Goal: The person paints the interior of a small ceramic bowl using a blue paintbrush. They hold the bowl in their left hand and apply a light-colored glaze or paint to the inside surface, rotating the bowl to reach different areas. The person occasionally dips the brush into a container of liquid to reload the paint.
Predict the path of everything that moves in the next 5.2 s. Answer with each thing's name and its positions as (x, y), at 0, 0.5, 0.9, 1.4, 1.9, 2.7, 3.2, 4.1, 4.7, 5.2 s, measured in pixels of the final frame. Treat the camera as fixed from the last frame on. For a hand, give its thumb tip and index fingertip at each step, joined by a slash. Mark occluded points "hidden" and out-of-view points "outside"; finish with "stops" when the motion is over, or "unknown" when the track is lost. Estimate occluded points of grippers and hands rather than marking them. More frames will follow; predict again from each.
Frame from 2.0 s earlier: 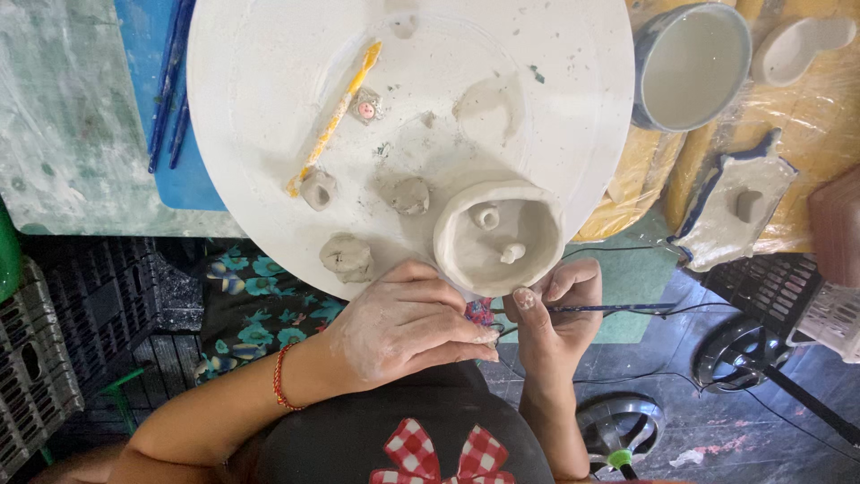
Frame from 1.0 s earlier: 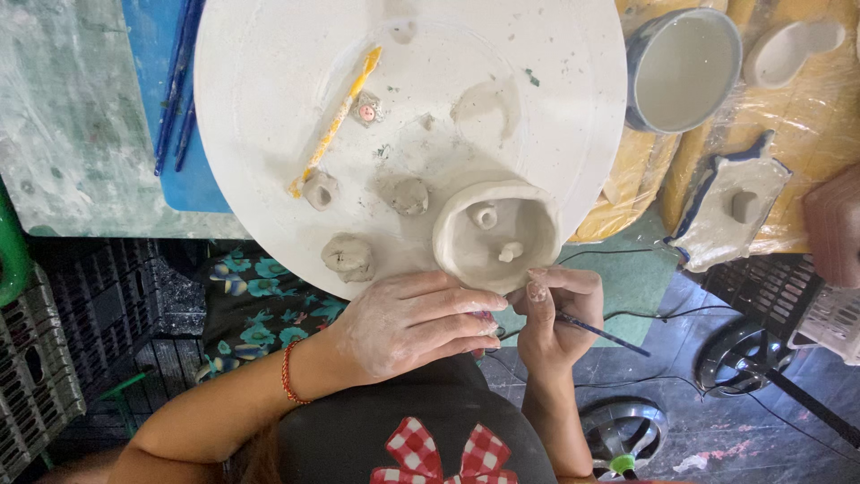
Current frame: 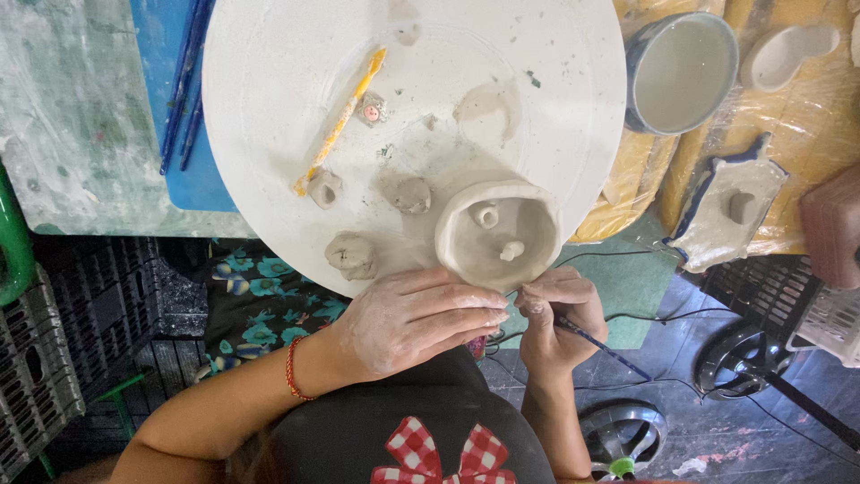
blue paintbrush: (586, 336) (585, 334) (584, 332) (584, 332) (583, 331) (576, 331) (573, 332) (602, 345) (733, 129) (754, 111)
left hand: (476, 342)/(497, 315) (473, 343)/(494, 317) (476, 344)/(496, 317) (473, 347)/(499, 318) (475, 348)/(504, 317) (480, 349)/(497, 329) (478, 349)/(496, 326) (475, 348)/(492, 323) (467, 356)/(490, 332) (470, 357)/(491, 333)
right hand: (533, 291)/(537, 289) (534, 298)/(542, 293) (536, 296)/(542, 292) (537, 293)/(541, 291) (540, 291)/(542, 286) (544, 301)/(545, 291) (557, 295)/(540, 295) (564, 290)/(562, 289) (684, 117)/(713, 92) (677, 93)/(703, 76)

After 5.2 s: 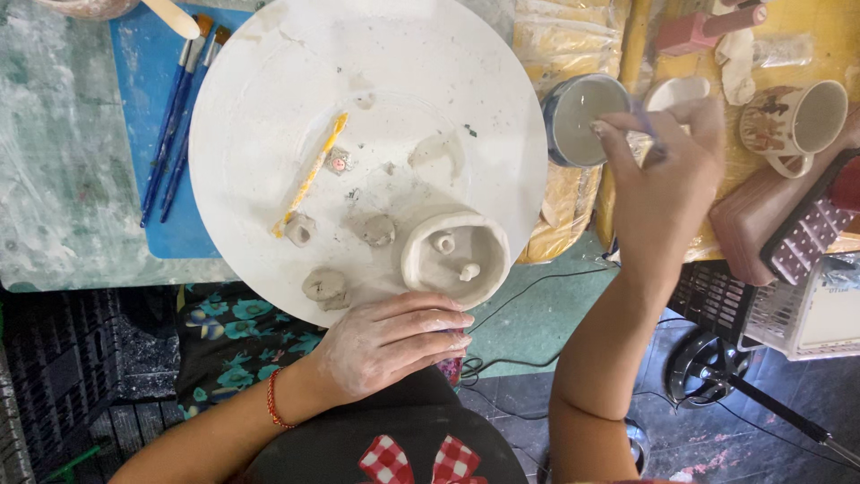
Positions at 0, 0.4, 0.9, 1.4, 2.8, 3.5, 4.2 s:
blue paintbrush: (652, 137) (654, 327) (596, 400) (584, 387) (541, 298) (534, 323) (537, 335)
right hand: (593, 126)/(610, 112) (560, 250)/(606, 261) (517, 332)/(561, 333) (531, 349)/(552, 331) (478, 293)/(526, 279) (472, 308)/(486, 293) (469, 305)/(487, 299)

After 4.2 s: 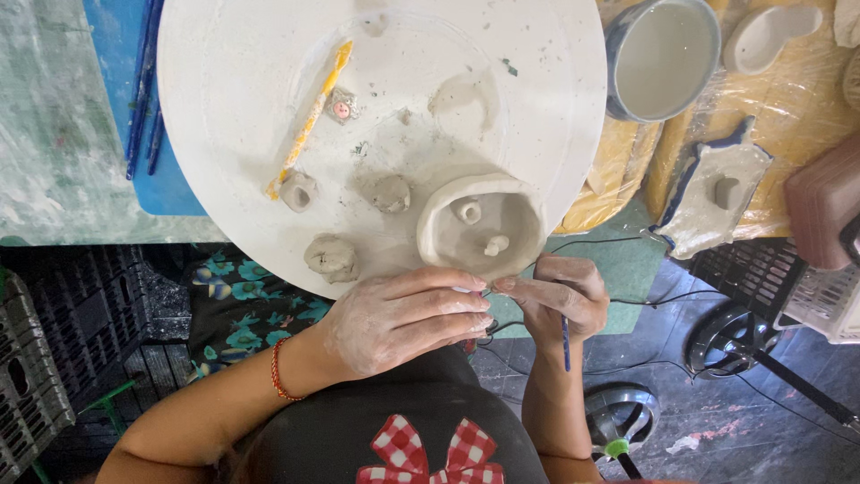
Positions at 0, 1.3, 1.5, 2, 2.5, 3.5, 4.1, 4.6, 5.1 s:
blue paintbrush: (564, 327) (572, 279) (567, 277) (572, 273) (571, 272) (572, 266) (578, 265) (581, 265) (561, 344)
right hand: (488, 286)/(509, 283) (519, 271)/(568, 262) (503, 275)/(569, 256) (528, 262)/(565, 252) (515, 266)/(566, 252) (508, 270)/(568, 244) (524, 259)/(569, 240) (528, 261)/(579, 232) (501, 315)/(520, 308)

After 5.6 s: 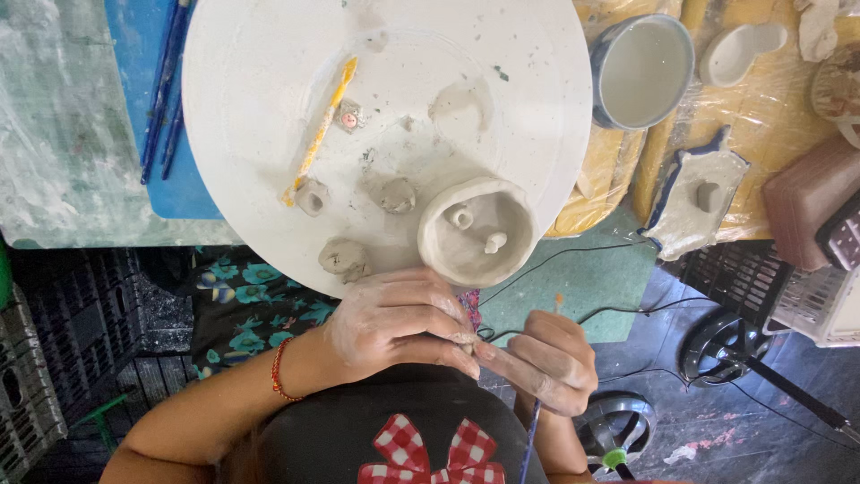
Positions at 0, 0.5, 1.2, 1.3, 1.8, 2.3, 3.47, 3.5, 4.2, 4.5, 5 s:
blue paintbrush: (537, 401) (547, 399) (555, 386) (550, 386) (564, 391) (542, 383) (665, 329) (676, 315) (679, 90) (681, 93) (672, 282)
left hand: (468, 373)/(463, 338) (466, 375)/(479, 344) (457, 388)/(463, 354) (456, 389)/(462, 356) (461, 370)/(488, 345) (463, 348)/(481, 324) (463, 354)/(483, 334) (462, 355)/(481, 334) (461, 356)/(483, 339) (460, 357)/(484, 338) (466, 360)/(488, 335)
right hand: (477, 363)/(489, 346) (476, 358)/(493, 354) (474, 375)/(482, 353) (470, 371)/(480, 354) (481, 369)/(495, 345) (486, 329)/(506, 332) (607, 285)/(612, 285) (617, 265)/(628, 267) (665, 82)/(652, 69) (661, 89)/(656, 74) (604, 237)/(609, 240)

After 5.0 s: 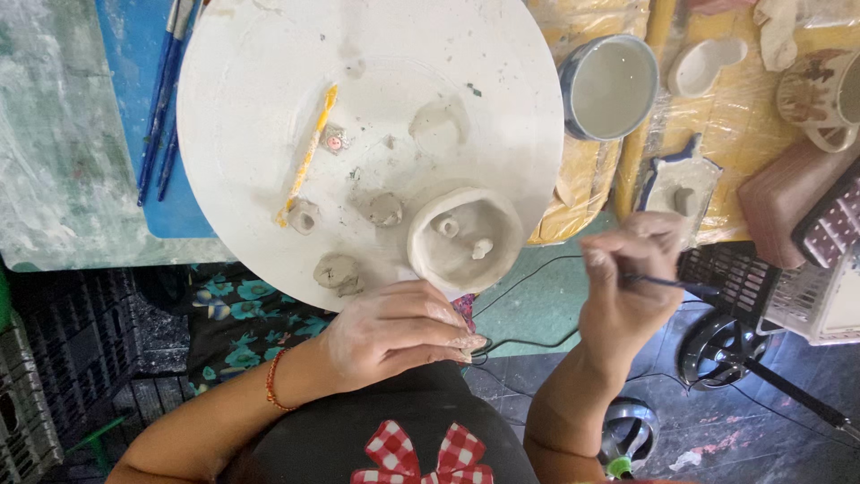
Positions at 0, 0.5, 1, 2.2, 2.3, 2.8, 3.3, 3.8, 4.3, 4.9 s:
blue paintbrush: (648, 281) (598, 303) (576, 322) (558, 288) (563, 288) (570, 297) (558, 301) (543, 271) (555, 249) (566, 259)
left hand: (457, 364)/(476, 339) (458, 367)/(483, 345) (448, 377)/(477, 352) (452, 362)/(476, 335) (454, 358)/(477, 333) (452, 363)/(478, 335) (453, 360)/(478, 332) (455, 353)/(476, 327) stops
right hand: (583, 241)/(587, 244) (519, 273)/(541, 269) (509, 294)/(527, 291) (515, 285)/(542, 287) (523, 288)/(548, 287) (510, 290)/(547, 286) (502, 285)/(535, 285) (500, 275)/(516, 252) (514, 263)/(519, 203) (514, 272)/(541, 243)

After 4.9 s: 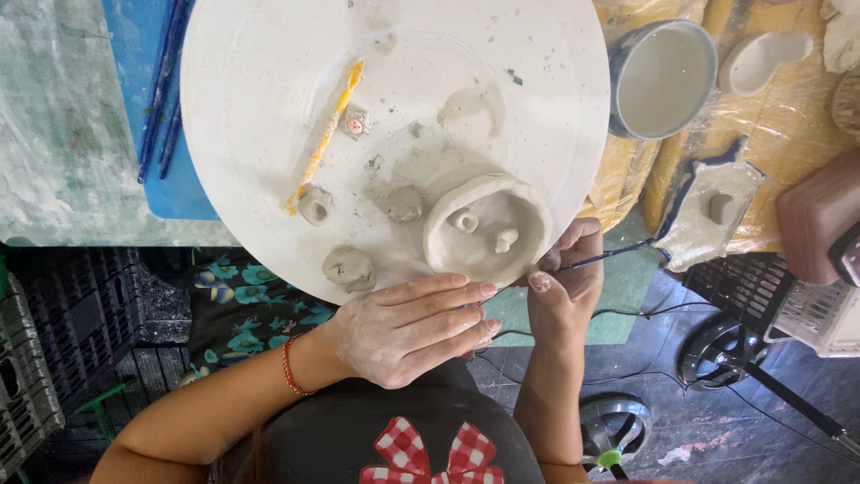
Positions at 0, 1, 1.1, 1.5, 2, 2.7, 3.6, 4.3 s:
blue paintbrush: (591, 259) (616, 255) (643, 258) (704, 85) (736, 135) (600, 222) (590, 227) (624, 238)
left hand: (475, 346)/(494, 320) (461, 351)/(489, 322) (462, 349)/(493, 323) (466, 348)/(488, 325) (464, 347)/(489, 325) (467, 344)/(491, 321) (463, 346)/(489, 327) (472, 360)/(494, 340)
right hand: (535, 270)/(564, 241) (584, 229)/(596, 226) (600, 219)/(603, 218) (658, 112)/(685, 95) (649, 126)/(673, 151) (520, 262)/(603, 213) (516, 258)/(592, 207) (562, 240)/(638, 210)

